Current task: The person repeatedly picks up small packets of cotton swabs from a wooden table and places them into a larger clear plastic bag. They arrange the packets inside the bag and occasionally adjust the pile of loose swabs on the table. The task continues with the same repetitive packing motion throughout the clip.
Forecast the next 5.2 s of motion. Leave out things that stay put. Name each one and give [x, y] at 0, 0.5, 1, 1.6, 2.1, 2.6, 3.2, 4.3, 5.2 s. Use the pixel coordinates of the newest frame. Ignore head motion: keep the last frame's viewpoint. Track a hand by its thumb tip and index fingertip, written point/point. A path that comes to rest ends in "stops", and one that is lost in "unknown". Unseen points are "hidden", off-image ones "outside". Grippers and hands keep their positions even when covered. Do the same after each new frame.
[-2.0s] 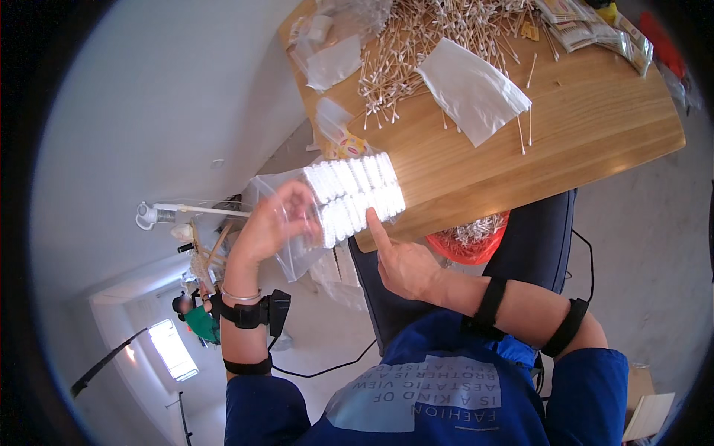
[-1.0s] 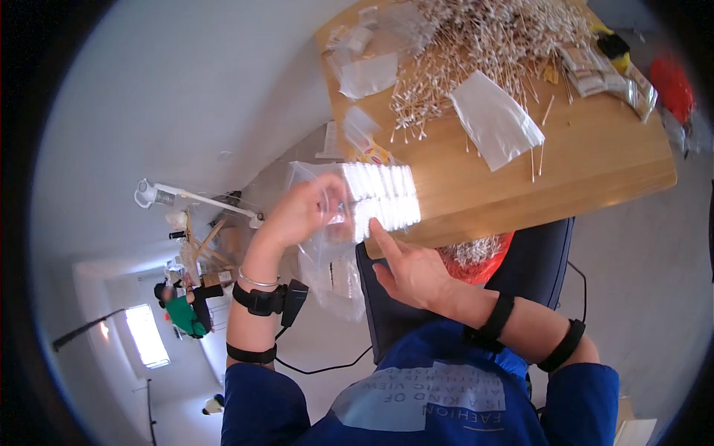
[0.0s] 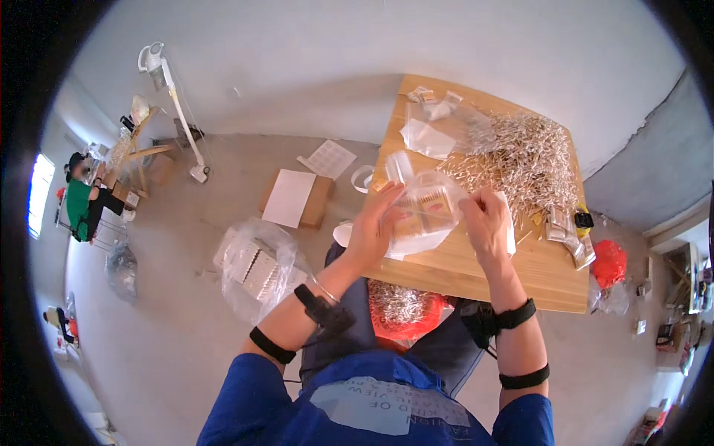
left hand: [398, 214]/[397, 188] [424, 238]/[410, 181] [417, 246]/[417, 217] [424, 239]/[419, 222] [430, 231]/[421, 215] [402, 209]/[392, 172] [383, 196]/[381, 187] [378, 195]/[378, 190] [399, 198]/[399, 195]
right hand: [463, 201]/[467, 208] [439, 193]/[442, 158] [437, 214]/[439, 192] [436, 211]/[440, 193] [453, 205]/[452, 198] [457, 203]/[457, 196] [408, 206]/[410, 185] [397, 196]/[397, 193] [424, 203]/[427, 201]

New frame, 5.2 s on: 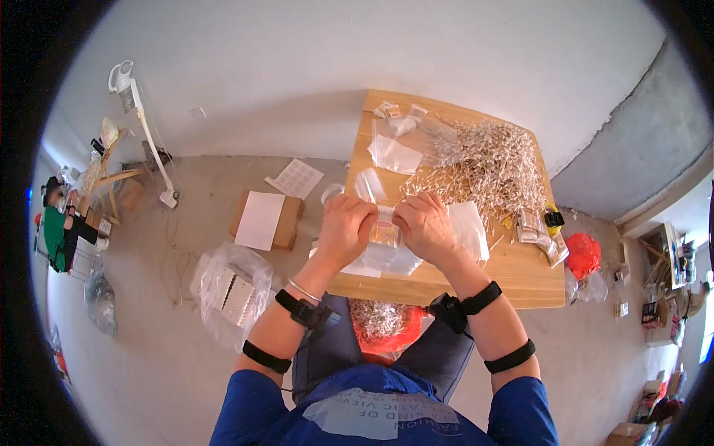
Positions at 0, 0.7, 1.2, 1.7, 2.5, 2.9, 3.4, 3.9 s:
clear zip bag of cotton swab packets: [386, 237] [385, 235] [409, 238] [400, 237] [409, 239] [410, 239] [398, 238] [388, 238]
left hand: [372, 218]/[372, 215] [361, 219]/[358, 215] [403, 223]/[399, 221] [382, 221]/[381, 216] [402, 224]/[402, 216] [404, 222]/[403, 217] [377, 217]/[375, 214] [371, 218]/[369, 213]
right hand: [397, 221]/[400, 218] [405, 223]/[412, 220] [425, 227]/[429, 223] [415, 227]/[418, 218] [435, 229]/[435, 223] [427, 222]/[429, 218] [424, 228]/[427, 225] [395, 218]/[399, 217]

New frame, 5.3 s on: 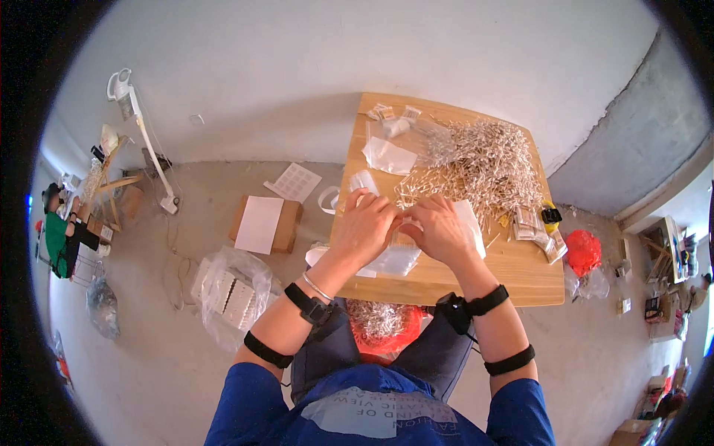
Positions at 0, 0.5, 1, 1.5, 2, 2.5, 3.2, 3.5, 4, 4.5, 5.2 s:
clear zip bag of cotton swab packets: [398, 242] [390, 239] [382, 240] [394, 238] [394, 240] [393, 238] [399, 213] [391, 245] [387, 269] stops
left hand: [398, 221]/[395, 218] [372, 217]/[370, 207] [363, 222]/[356, 219] [365, 218]/[358, 215] [389, 223]/[381, 213] [382, 224]/[373, 216] [380, 191]/[370, 187] [381, 293]/[375, 287] [380, 272]/[355, 247] [383, 249]/[367, 223] [368, 247]/[351, 230]
right hand: [406, 227]/[408, 217] [416, 231]/[422, 226] [391, 224]/[396, 221] [437, 225]/[439, 224] [410, 225]/[413, 219] [430, 223]/[434, 223] [437, 193]/[437, 181] [427, 289]/[425, 281] [392, 291]/[407, 255] [390, 255]/[400, 226] [421, 248]/[432, 227]

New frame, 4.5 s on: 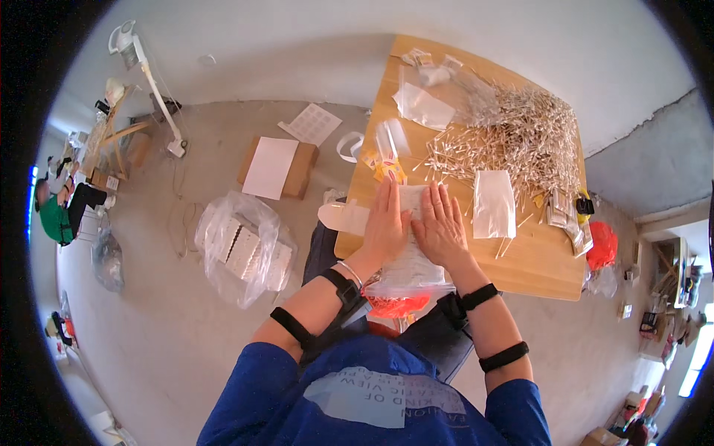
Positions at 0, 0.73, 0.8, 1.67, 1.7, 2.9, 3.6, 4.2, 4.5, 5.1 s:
clear zip bag of cotton swab packets: [411, 236] [414, 236] [414, 236] [414, 238] [415, 236] [421, 216] [414, 211] stops
left hand: [407, 212]/[392, 180] [391, 209]/[373, 186] [386, 210]/[375, 191] [382, 213]/[382, 193] [386, 219]/[384, 196] [373, 166]/[403, 164] [385, 205]/[370, 189] [416, 203]/[409, 170] [411, 191]/[403, 158] [421, 186]/[420, 155]
right hand: [414, 220]/[429, 188] [450, 217]/[464, 194] [455, 216]/[463, 196] [461, 222]/[449, 208] [459, 226]/[447, 213] [493, 198]/[460, 183] [474, 212]/[462, 200] [424, 206]/[436, 177] [412, 209]/[427, 177] [409, 202]/[431, 170]

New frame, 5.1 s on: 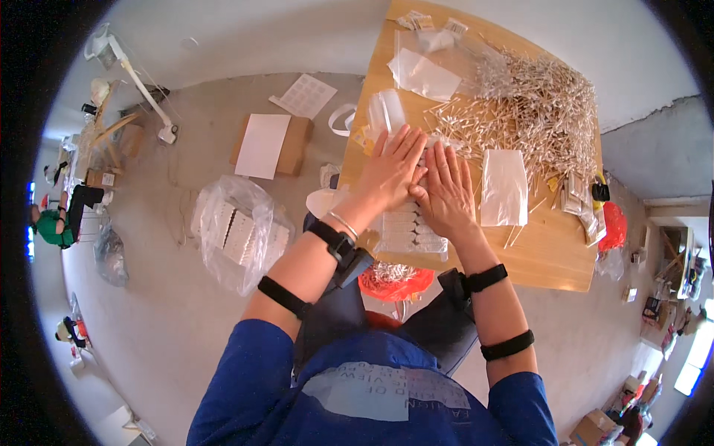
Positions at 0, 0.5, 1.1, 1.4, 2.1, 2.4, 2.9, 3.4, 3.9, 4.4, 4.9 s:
left hand: [422, 168]/[421, 132] [422, 190]/[421, 148] [422, 257]/[420, 192] [419, 252]/[410, 187] [390, 185]/[373, 158] [391, 182]/[380, 156] [394, 156]/[375, 135] [409, 169]/[394, 127] [397, 164]/[381, 130] [386, 187]/[382, 160] [394, 160]/[385, 136]
right hand: [408, 189]/[434, 149] [441, 217]/[461, 179] [421, 250]/[434, 211] [425, 249]/[439, 210] [460, 203]/[452, 179] [454, 200]/[450, 179] [469, 169]/[459, 154] [432, 175]/[454, 140] [440, 175]/[450, 141] [462, 202]/[453, 179] [464, 175]/[459, 154]

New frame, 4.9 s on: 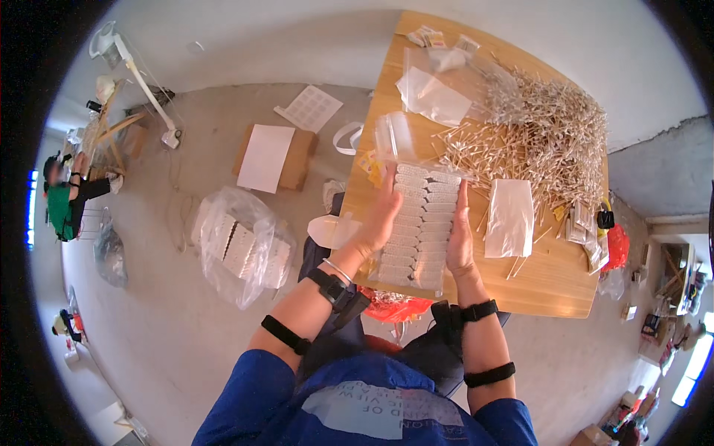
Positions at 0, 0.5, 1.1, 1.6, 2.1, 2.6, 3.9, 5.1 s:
clear zip bag of cotton swab packets: [421, 227] [419, 227] [421, 228] [420, 229] [419, 226] [419, 225] [249, 275] [266, 268]
left hand: [399, 191]/[390, 161] [420, 211]/[417, 168] [394, 195]/[380, 158] [380, 214]/[386, 189] [381, 183]/[383, 158] [368, 211]/[373, 186] [234, 289]/[248, 273] [258, 274]/[267, 267]
right hand: [470, 207]/[465, 182] [422, 214]/[444, 176] [453, 209]/[466, 177] [471, 236]/[461, 209] [477, 206]/[467, 182] [485, 226]/[476, 207] [315, 285]/[316, 249] [297, 283]/[299, 281]

